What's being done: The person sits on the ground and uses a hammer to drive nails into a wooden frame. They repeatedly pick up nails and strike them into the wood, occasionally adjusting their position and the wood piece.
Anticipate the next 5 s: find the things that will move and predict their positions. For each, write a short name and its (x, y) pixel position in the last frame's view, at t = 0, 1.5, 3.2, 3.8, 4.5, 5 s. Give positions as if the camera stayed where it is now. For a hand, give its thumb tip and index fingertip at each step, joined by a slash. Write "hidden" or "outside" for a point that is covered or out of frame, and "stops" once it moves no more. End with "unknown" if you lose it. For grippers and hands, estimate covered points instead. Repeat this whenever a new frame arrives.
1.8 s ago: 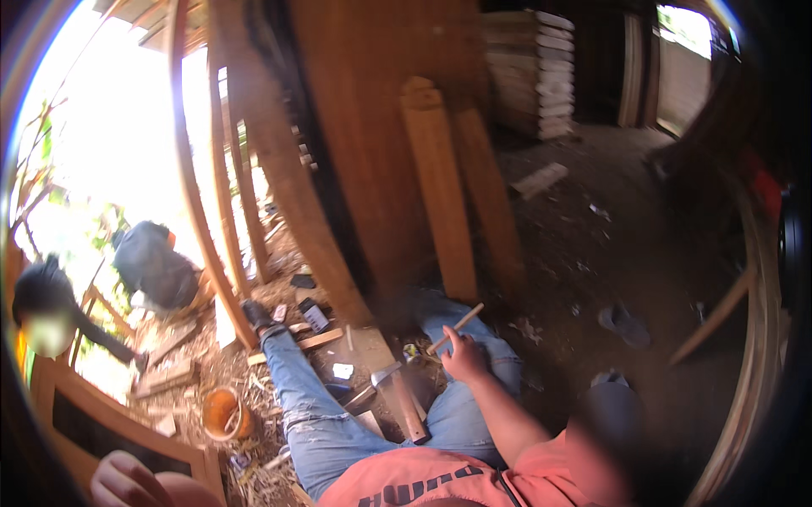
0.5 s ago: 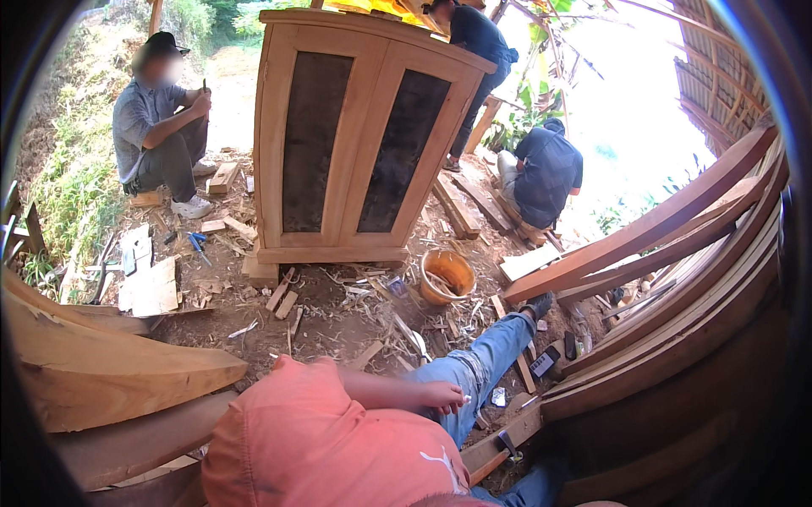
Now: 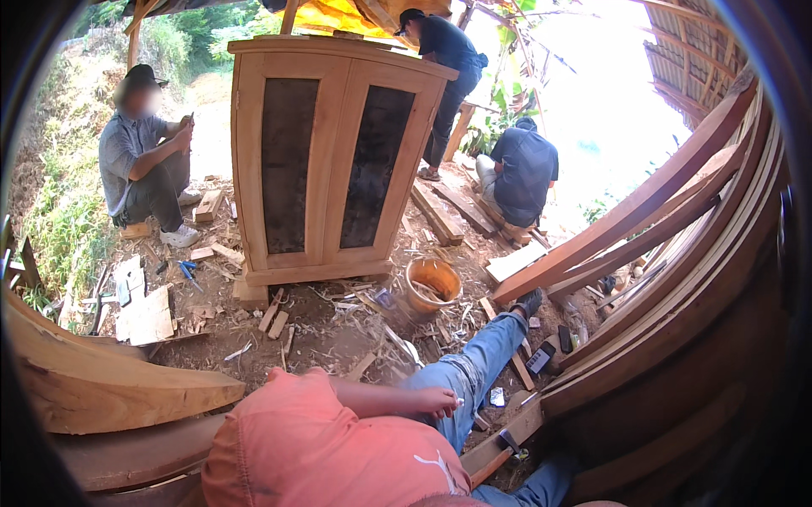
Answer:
thin wooden stick: hidden hidden outside outside (507, 407) (498, 420)
right hand: outside outside outside (552, 506)/(576, 502) (481, 444)/(487, 426) (481, 453)/(485, 440)

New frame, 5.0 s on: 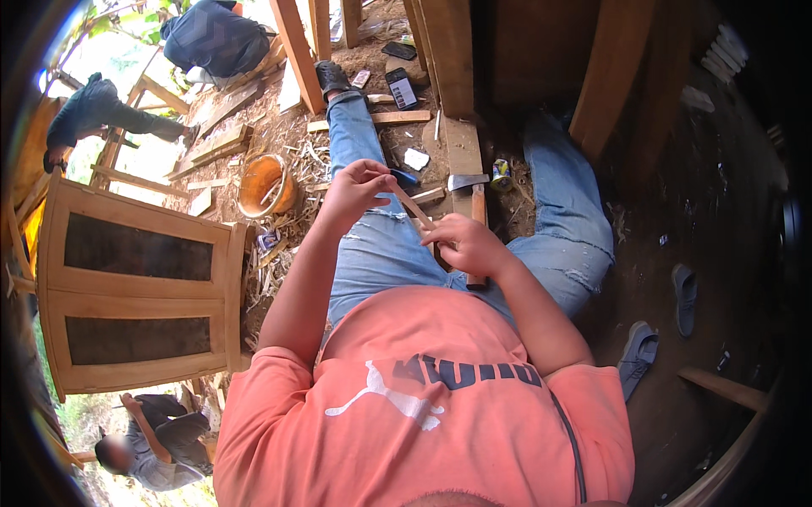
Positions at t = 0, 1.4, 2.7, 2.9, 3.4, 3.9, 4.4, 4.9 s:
hatchet with wooden handle: (478, 213) (483, 192) (484, 185) (481, 186) (475, 188) (482, 189) stops
thin wooden stick: (411, 205) (456, 161) stops
left hand: (390, 176)/(388, 173) (456, 146)/(452, 141) (454, 143)/(447, 141) stops
right hand: (443, 244)/(429, 233) (478, 202)/(490, 177) (478, 197)/(492, 171) (476, 196)/(489, 168) (472, 202)/(482, 172) (477, 199)/(489, 173) stops

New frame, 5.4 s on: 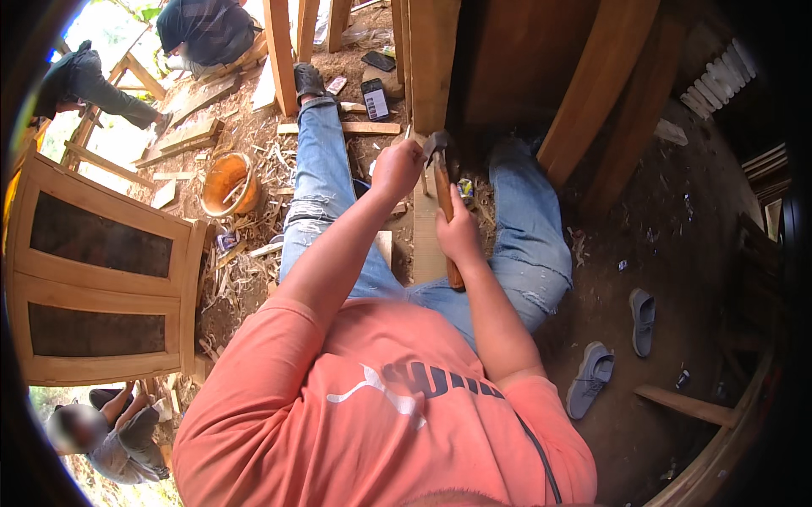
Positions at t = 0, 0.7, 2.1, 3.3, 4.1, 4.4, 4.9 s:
thin wooden stick: (422, 175) (420, 175) (422, 161) (418, 159) stops
left hand: (424, 160)/(417, 158) (420, 159)/(416, 157) (423, 143)/(419, 140) (413, 138)/(408, 137) (407, 138)/(400, 135) stops
right hand: (440, 213)/(453, 188) (440, 213)/(454, 189) (442, 207)/(449, 208) (430, 210)/(441, 209) stops

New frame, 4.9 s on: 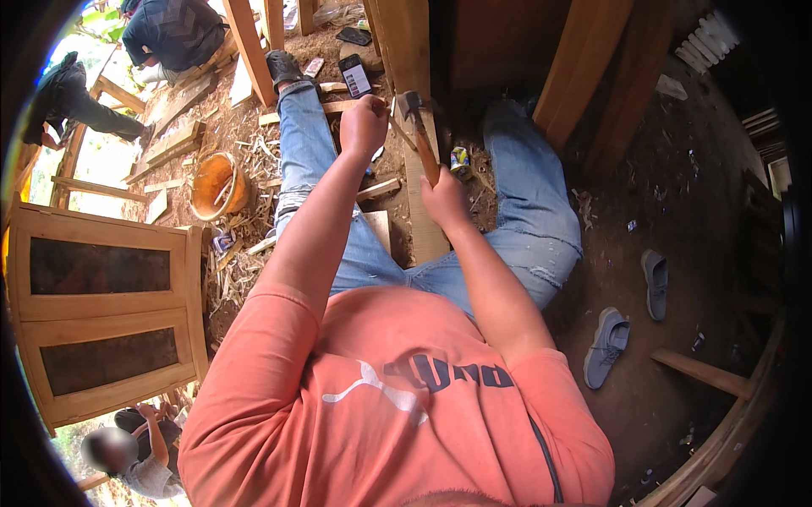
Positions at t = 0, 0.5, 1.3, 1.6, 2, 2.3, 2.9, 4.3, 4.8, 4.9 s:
left hand: (385, 110)/(380, 106) (388, 107)/(382, 105) (388, 108)/(379, 104) (388, 108)/(381, 105) (389, 109)/(380, 105) (388, 108)/(380, 105) (389, 107)/(381, 103) (408, 111)/(399, 107) stops

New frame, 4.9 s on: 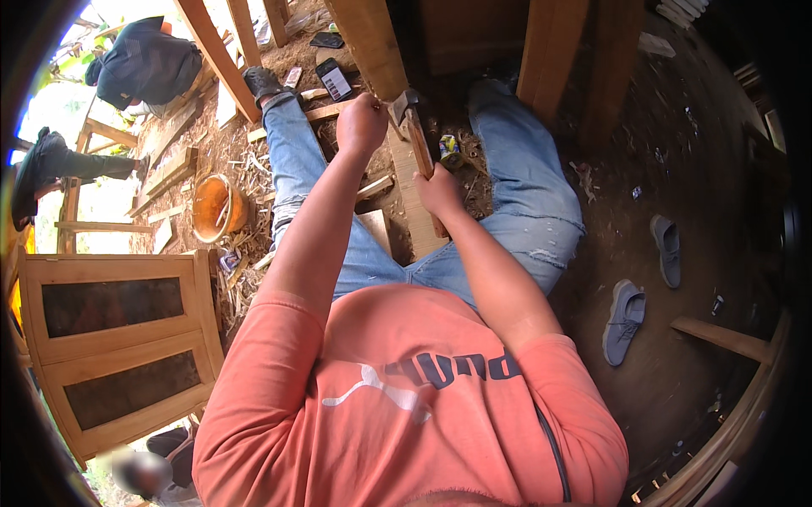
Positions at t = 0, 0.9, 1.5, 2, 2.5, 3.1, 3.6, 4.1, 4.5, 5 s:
hatchet with wooden handle: (421, 150) (422, 144) (417, 153) (418, 151) (418, 153) (422, 158) (428, 143) (438, 150) (457, 164) (452, 172)
left hand: (384, 106)/(375, 108) (379, 108)/(369, 109) (379, 107)/(369, 107) (376, 108)/(366, 109) (378, 105)/(368, 106) (380, 107)/(371, 107) (381, 108)/(371, 109) (392, 148)/(391, 145) (394, 151)/(389, 153) (379, 115)/(377, 113)
right hand: (416, 172)/(427, 172) (414, 173)/(425, 170) (415, 177)/(423, 174) (415, 176)/(425, 175) (416, 176)/(426, 172) (419, 177)/(429, 176) (420, 171)/(432, 172) (428, 169)/(433, 175) (444, 173)/(449, 181) (442, 188)/(449, 193)

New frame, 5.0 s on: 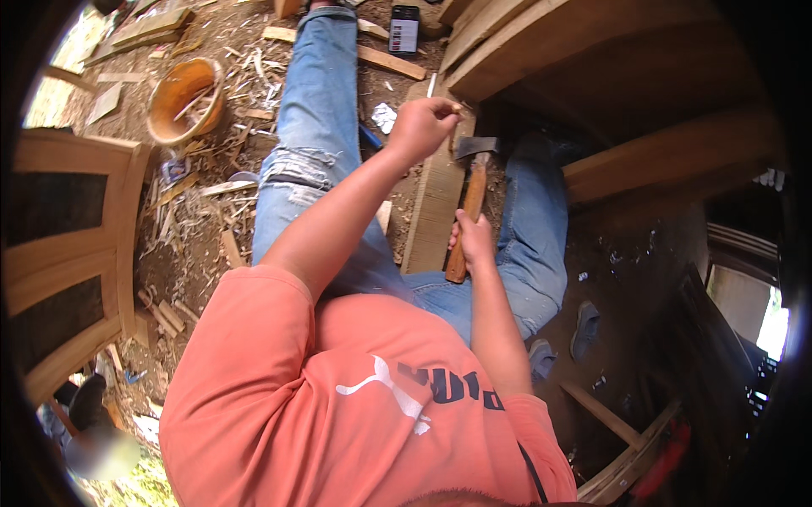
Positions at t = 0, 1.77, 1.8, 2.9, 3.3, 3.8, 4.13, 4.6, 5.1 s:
hatchet with wooden handle: (473, 199) (486, 180) (489, 177) (468, 185) (485, 181) (484, 180) (469, 189) (479, 180) (484, 182)

